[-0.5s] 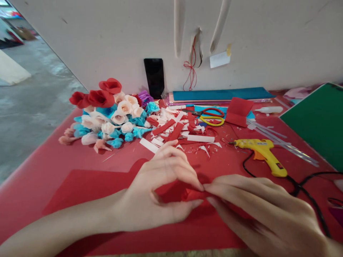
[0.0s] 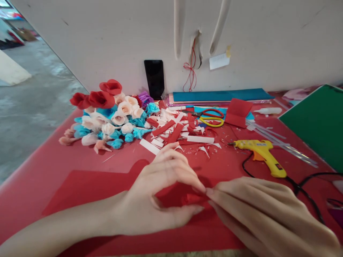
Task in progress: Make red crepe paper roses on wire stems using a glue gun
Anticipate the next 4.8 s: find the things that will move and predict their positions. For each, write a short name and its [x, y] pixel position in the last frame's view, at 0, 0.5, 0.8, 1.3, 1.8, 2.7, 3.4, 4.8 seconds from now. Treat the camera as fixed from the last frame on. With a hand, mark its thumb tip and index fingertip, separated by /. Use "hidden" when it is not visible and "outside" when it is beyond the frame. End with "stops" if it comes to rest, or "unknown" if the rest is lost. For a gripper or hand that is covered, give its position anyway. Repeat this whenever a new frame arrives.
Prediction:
red paper rosebud on wire stem: [195, 199] [196, 197] [197, 190] [198, 180] [199, 170] [196, 169] [193, 174] [195, 174]
left hand: [202, 204]/[205, 191] [197, 200]/[201, 192] [191, 189]/[198, 192] [190, 195]/[200, 196] [192, 190]/[194, 185] [175, 145]/[167, 160] [174, 142]/[173, 156] [184, 179]/[191, 180]
right hand: [228, 203]/[215, 198] [240, 216]/[213, 204] [224, 208]/[210, 201] [219, 197]/[202, 189] [231, 183]/[218, 181] [217, 171]/[210, 172] [224, 181]/[208, 176] [213, 180]/[205, 177]

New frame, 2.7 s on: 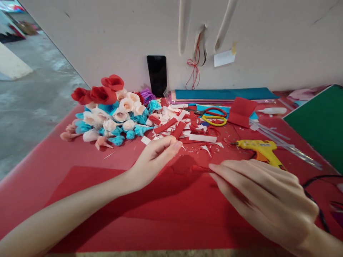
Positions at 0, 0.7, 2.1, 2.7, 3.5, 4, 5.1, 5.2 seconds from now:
red paper rosebud on wire stem: [199, 168] [196, 173] [198, 173] [196, 170] [201, 154] [178, 182] [172, 164] [183, 150]
left hand: [179, 143]/[170, 159] [177, 140]/[176, 154] [188, 178]/[194, 179] [183, 146]/[170, 159] [182, 151]/[174, 154] [175, 142]/[181, 138] [168, 140]/[176, 139] [167, 140]/[175, 139]
right hand: [222, 171]/[214, 172] [228, 181]/[212, 175] [217, 180]/[208, 176] [211, 173]/[205, 171] [216, 157]/[213, 157] [188, 184]/[187, 185] [178, 169]/[175, 173] [184, 157]/[182, 160]

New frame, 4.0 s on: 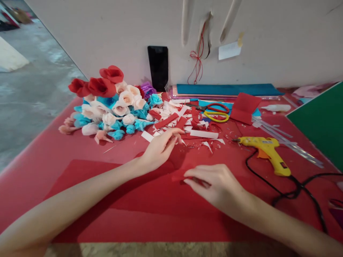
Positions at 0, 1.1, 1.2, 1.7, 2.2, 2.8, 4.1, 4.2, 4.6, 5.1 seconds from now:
red paper rosebud on wire stem: [179, 177] [173, 159] [184, 146] [184, 193] [210, 154] [205, 159] [222, 181] [240, 178] [264, 202] [262, 206]
red crepe paper petal: [178, 157] hidden hidden hidden [186, 162] [189, 164] [243, 175] [253, 176] [247, 174] [240, 172]
left hand: [176, 137]/[182, 133] [169, 135]/[177, 134] [168, 135]/[176, 134] [168, 135]/[176, 134] [186, 162]/[194, 162] [188, 171]/[192, 173] [216, 166]/[226, 161] [222, 172]/[255, 159] [256, 190]/[273, 194] [249, 183]/[266, 193]
right hand: [189, 179]/[187, 180] [179, 165]/[176, 169] [186, 153]/[183, 155] [192, 191]/[198, 195] [213, 161]/[214, 170] [208, 164]/[210, 170] [227, 183]/[229, 185] [238, 180]/[242, 184] [238, 183]/[239, 193] [235, 177]/[234, 180]

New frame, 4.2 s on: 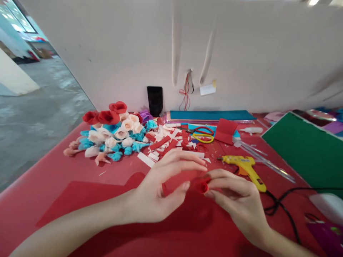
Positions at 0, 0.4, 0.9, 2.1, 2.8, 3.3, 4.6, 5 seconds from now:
red paper rosebud on wire stem: [204, 187] [213, 201] [214, 205] [207, 178] [200, 175] [199, 172] [205, 172] [202, 177]
red crepe paper petal: [199, 182] [199, 182] [198, 182] [208, 173] [205, 174] [204, 172] [202, 174] [206, 178]
left hand: [190, 183]/[207, 173] [206, 192]/[214, 194] [205, 190]/[213, 195] [201, 174]/[214, 170] [195, 172]/[207, 177] [197, 175]/[205, 176] [193, 161]/[200, 162] [200, 184]/[206, 185]
right hand: [203, 189]/[203, 191] [203, 191]/[201, 198] [203, 188]/[199, 189] [203, 180]/[203, 184] [200, 182]/[200, 184] [201, 182]/[201, 184] [203, 183]/[203, 188] [202, 187]/[202, 191]

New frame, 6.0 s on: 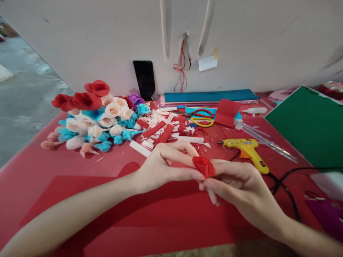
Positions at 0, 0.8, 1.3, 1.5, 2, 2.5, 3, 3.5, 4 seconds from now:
red paper rosebud on wire stem: [203, 166] [205, 162] [204, 163] [204, 165] [202, 181] [203, 192] [207, 193] [212, 195] [214, 196]
red crepe paper petal: [209, 169] [210, 164] [209, 166] [210, 168] [206, 183] hidden hidden hidden hidden
left hand: [203, 180]/[210, 176] [205, 174]/[211, 172] [205, 176]/[209, 176] [205, 177]/[210, 174] [203, 190]/[209, 181] [203, 192]/[210, 190] [203, 194]/[214, 194] [204, 196]/[210, 194] [206, 195]/[208, 200]
right hand: [202, 182]/[204, 190] [204, 174]/[204, 184] [204, 176]/[205, 185] [207, 177]/[210, 192] [217, 188]/[218, 199] [221, 196]/[216, 202] [221, 199]/[231, 210] [220, 198]/[222, 207] [221, 200]/[216, 206]

